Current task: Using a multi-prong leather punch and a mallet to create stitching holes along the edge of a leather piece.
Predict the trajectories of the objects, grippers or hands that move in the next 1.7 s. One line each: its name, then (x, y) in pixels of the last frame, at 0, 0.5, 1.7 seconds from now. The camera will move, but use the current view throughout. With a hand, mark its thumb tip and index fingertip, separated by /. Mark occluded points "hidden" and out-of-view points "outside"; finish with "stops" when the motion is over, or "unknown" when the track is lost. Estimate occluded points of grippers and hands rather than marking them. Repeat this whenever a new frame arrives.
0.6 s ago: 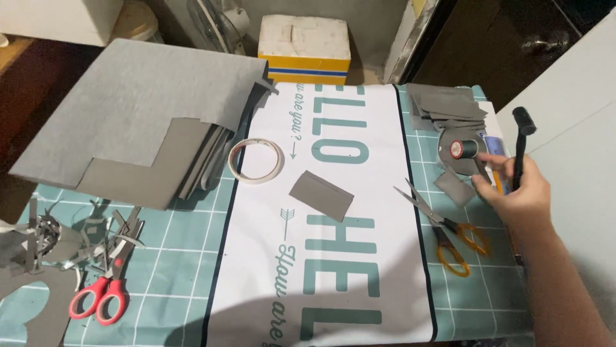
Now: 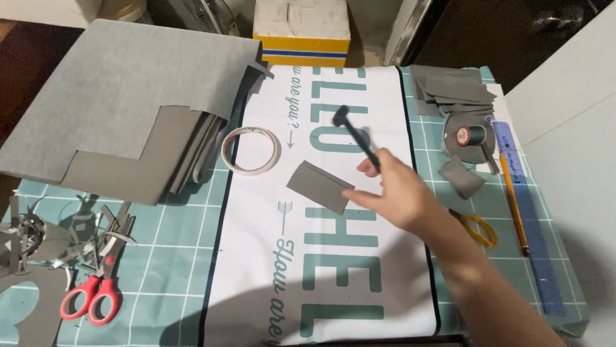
small black mallet: (359, 140) (344, 145) (533, 135)
gray rectangular leather piece: (321, 187) (324, 186) (340, 182)
left hand: (215, 44)/(219, 28) (343, 51)/outside (328, 183)/(321, 175)
right hand: (350, 194)/(368, 175) (345, 202)/(356, 178) (545, 171)/(534, 161)

